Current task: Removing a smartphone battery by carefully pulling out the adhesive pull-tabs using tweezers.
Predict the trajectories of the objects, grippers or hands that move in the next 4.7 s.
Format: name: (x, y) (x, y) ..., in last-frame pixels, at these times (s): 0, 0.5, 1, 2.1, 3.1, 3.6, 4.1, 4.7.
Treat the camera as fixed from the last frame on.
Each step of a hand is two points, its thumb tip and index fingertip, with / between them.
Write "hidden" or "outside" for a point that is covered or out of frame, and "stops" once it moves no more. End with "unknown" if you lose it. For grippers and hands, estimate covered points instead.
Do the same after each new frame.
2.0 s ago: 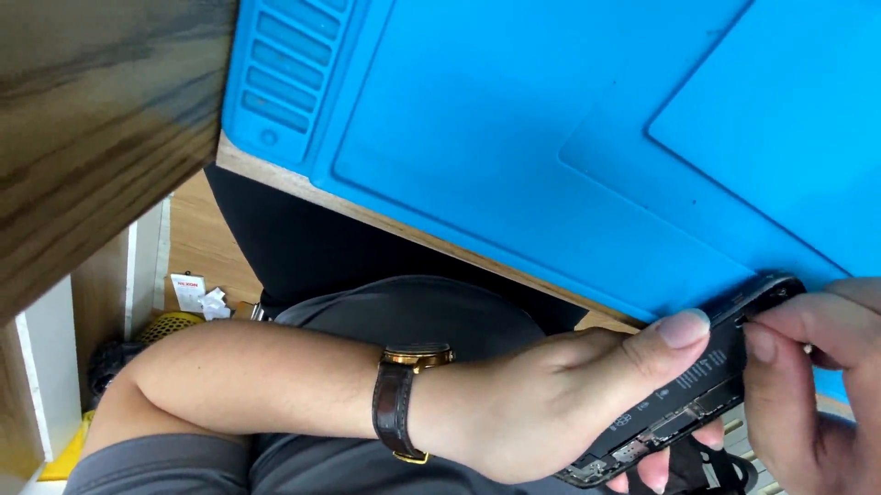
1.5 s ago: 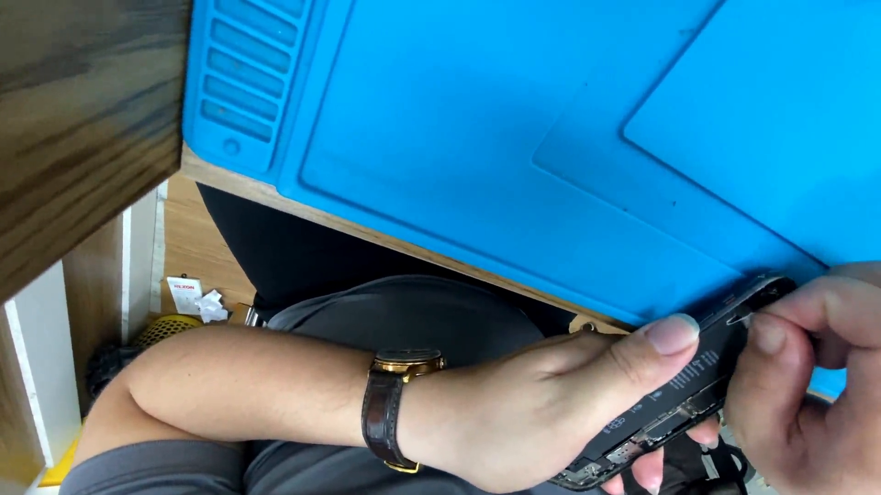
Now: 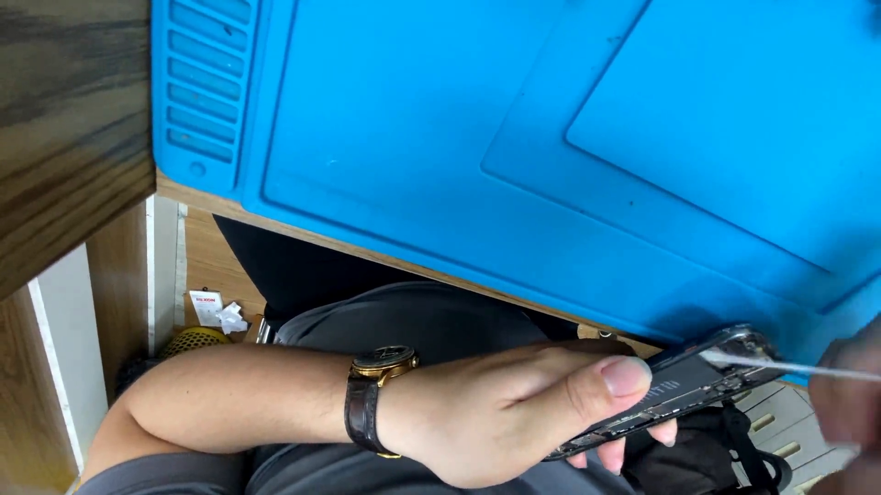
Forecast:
opened black smartphone: (663, 393) (594, 390) (609, 387) (575, 426) (626, 345) (620, 336) (620, 340) (628, 349)
metal tweezers: hidden hidden hidden hidden (838, 356) (694, 311) (694, 324) (699, 331)
white adhesive pull strip: hidden hidden hidden (592, 350) (643, 288) (624, 275) (629, 275) (637, 288)
left hand: (623, 360)/(668, 438) (563, 354)/(613, 424) (567, 409)/(590, 435) (559, 389)/(607, 420) (590, 297)/(651, 372) (579, 292)/(632, 381) (581, 297)/(642, 378) (588, 334)/(648, 365)

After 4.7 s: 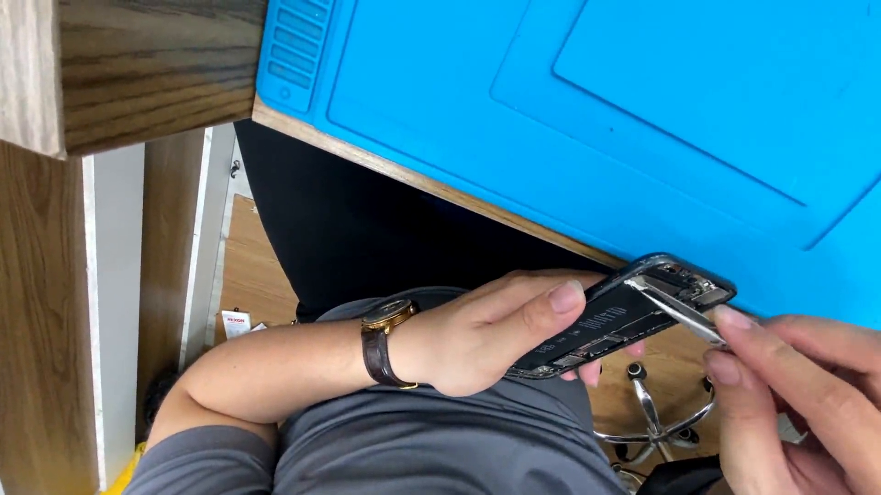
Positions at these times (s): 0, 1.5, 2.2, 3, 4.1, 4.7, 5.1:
opened black smartphone: (615, 316) (505, 363) (494, 381) (499, 368) stops
metal tweezers: (692, 320) (570, 331) (560, 327) (562, 331) (554, 316) (558, 314) (566, 314)
white adhesive pull strip: (633, 283) (527, 321) (515, 311) (517, 311) (516, 303) (520, 302) (528, 302)
left hand: (574, 292)/(640, 341) (480, 355)/(565, 306) (485, 335)/(541, 321) (491, 318)/(543, 304) (500, 311)/(564, 305) stops
right hand: (720, 341)/(729, 313) (592, 341)/(597, 340) (572, 335)/(580, 329) (574, 333)/(577, 332) (578, 324)/(578, 325) (574, 326)/(574, 323) (583, 328)/(584, 324)

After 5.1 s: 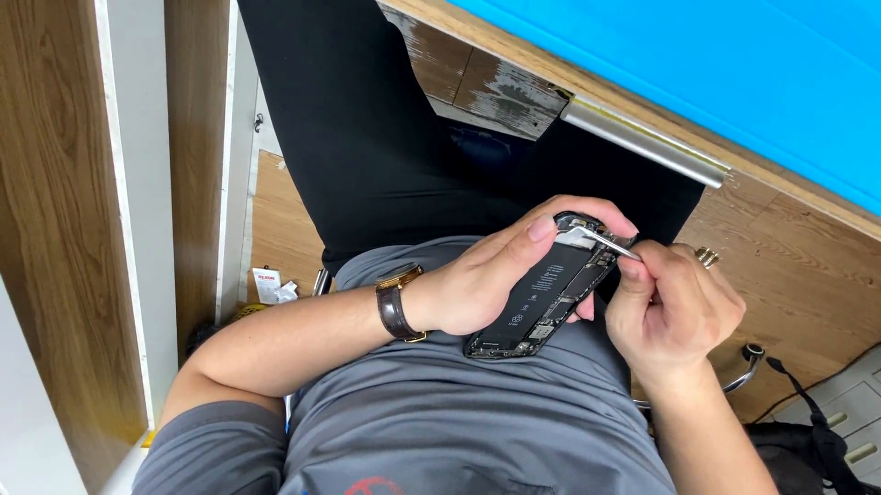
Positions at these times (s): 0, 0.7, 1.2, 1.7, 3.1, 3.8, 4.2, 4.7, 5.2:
opened black smartphone: (548, 287) (553, 292) (555, 300) (557, 320) (563, 331) (552, 317) (553, 316) (556, 318) (553, 310)
metal tweezers: (615, 247) (638, 247) (649, 251) (685, 321) (625, 312) (612, 291) (615, 291) (624, 290) (613, 279)
white adhesive pull strip: (571, 235) (585, 237) (592, 241) (638, 302) (581, 301) (574, 278) (575, 273) (577, 272) (573, 265)
left hand: (553, 228)/(626, 230) (559, 236)/(631, 233) (560, 248)/(627, 237) (539, 268)/(636, 265) (554, 291)/(653, 291) (552, 271)/(637, 266) (551, 265)/(636, 261) (559, 269)/(646, 268) (557, 258)/(638, 254)
right hand: (637, 260)/(635, 259) (659, 260)/(655, 259) (671, 267)/(664, 267) (701, 327)/(692, 317) (659, 324)/(651, 322) (635, 301)/(627, 300) (629, 303)/(629, 297) (646, 292)/(645, 291) (645, 281)/(639, 287)

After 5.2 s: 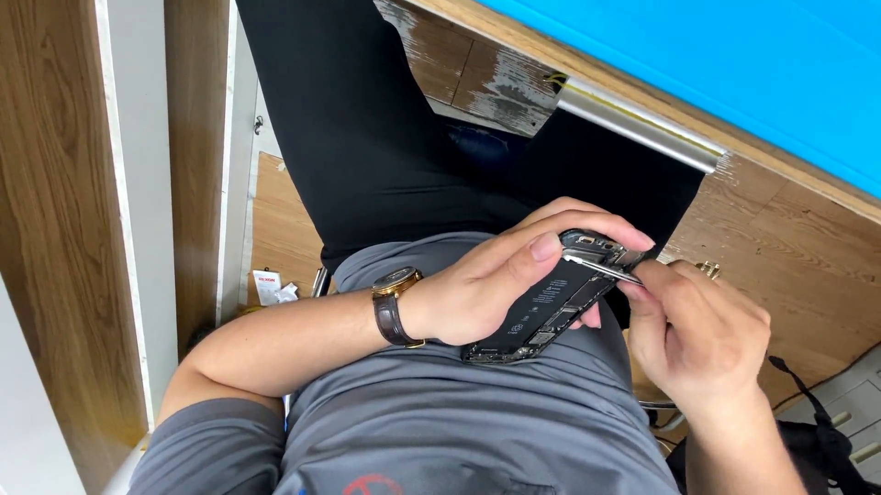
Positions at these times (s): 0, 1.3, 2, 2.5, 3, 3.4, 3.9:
metal tweezers: (613, 272) (632, 280) (616, 270) (703, 256) (623, 287) (617, 290) (611, 285)
white adhesive pull strip: (573, 258) (579, 264) (577, 257) (697, 240) (577, 275) (571, 275) (571, 269)
left hand: (555, 244)/(636, 243) (568, 249)/(647, 253) (565, 246)/(641, 249) (567, 250)/(641, 254) (561, 262)/(647, 264) (560, 263)/(649, 267) (555, 259)/(640, 258)
right hand: (644, 273)/(638, 279) (637, 276)/(644, 281) (641, 286)/(643, 285) (703, 279)/(684, 267) (657, 293)/(667, 299) (650, 290)/(651, 292) (633, 288)/(636, 285)

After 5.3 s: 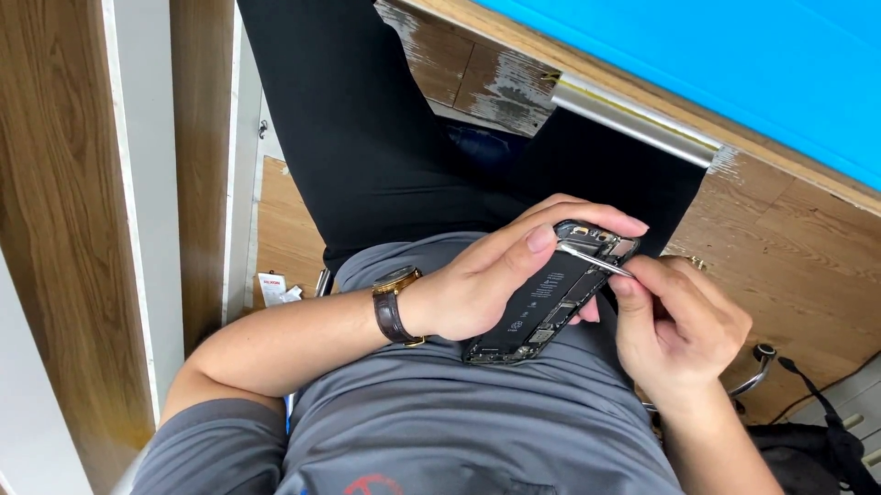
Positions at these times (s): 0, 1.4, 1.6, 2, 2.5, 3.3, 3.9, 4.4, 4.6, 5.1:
opened black smartphone: (551, 293) (553, 301) (554, 300) (552, 299) (554, 299) (552, 300) (550, 294) (554, 298) (554, 298) (556, 313)
metal tweezers: (606, 265) (617, 272) (617, 270) (616, 269) (621, 267) (621, 274) (611, 263) (621, 265) (653, 264) (630, 299)
white adhesive pull strip: (566, 249) (572, 258) (572, 255) (572, 254) (580, 252) (572, 256) (565, 248) (578, 252) (630, 249) (581, 289)
left hand: (550, 238)/(628, 228) (557, 249)/(637, 246) (556, 247)/(636, 245) (555, 248)/(635, 247) (553, 248)/(637, 245) (557, 245)/(630, 245) (548, 236)/(624, 234) (553, 245)/(628, 243) (555, 246)/(623, 245) (553, 270)/(645, 267)
right hand: (622, 270)/(620, 270) (644, 293)/(653, 273) (645, 290)/(652, 272) (645, 287)/(648, 266) (649, 287)/(654, 265) (634, 283)/(637, 269) (649, 260)/(640, 276) (653, 282)/(648, 271) (683, 282)/(665, 269) (665, 303)/(679, 303)

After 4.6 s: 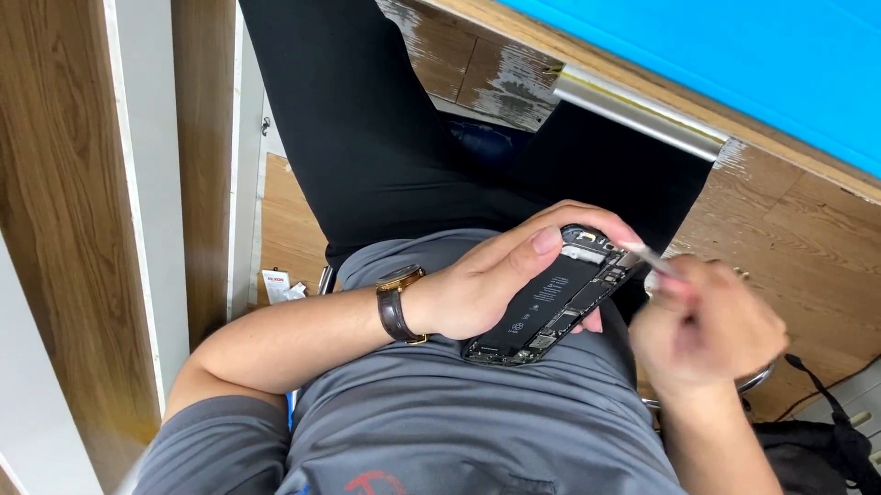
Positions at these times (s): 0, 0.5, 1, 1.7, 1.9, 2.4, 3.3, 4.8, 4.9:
metal tweezers: (655, 261) (633, 296) (619, 285) (612, 272) (612, 269) (619, 275) (620, 278) (613, 272) (622, 280)
white adhesive pull strip: (632, 246) (583, 286) (574, 270) (567, 258) (566, 254) (566, 260) (575, 265) (572, 258) (580, 267)
left hand: (556, 243)/(624, 242) (553, 268)/(647, 264) (546, 252)/(641, 249) (547, 246)/(625, 235) (546, 244)/(625, 230) (552, 247)/(629, 237) (564, 253)/(640, 249) (563, 249)/(628, 244) (573, 260)/(643, 257)
right hand: (686, 279)/(668, 266) (668, 301)/(682, 301) (652, 293)/(656, 283) (644, 283)/(632, 278) (640, 281)/(631, 274) (633, 279)/(640, 266) (639, 280)/(640, 281) (633, 281)/(633, 273) (658, 306)/(628, 283)

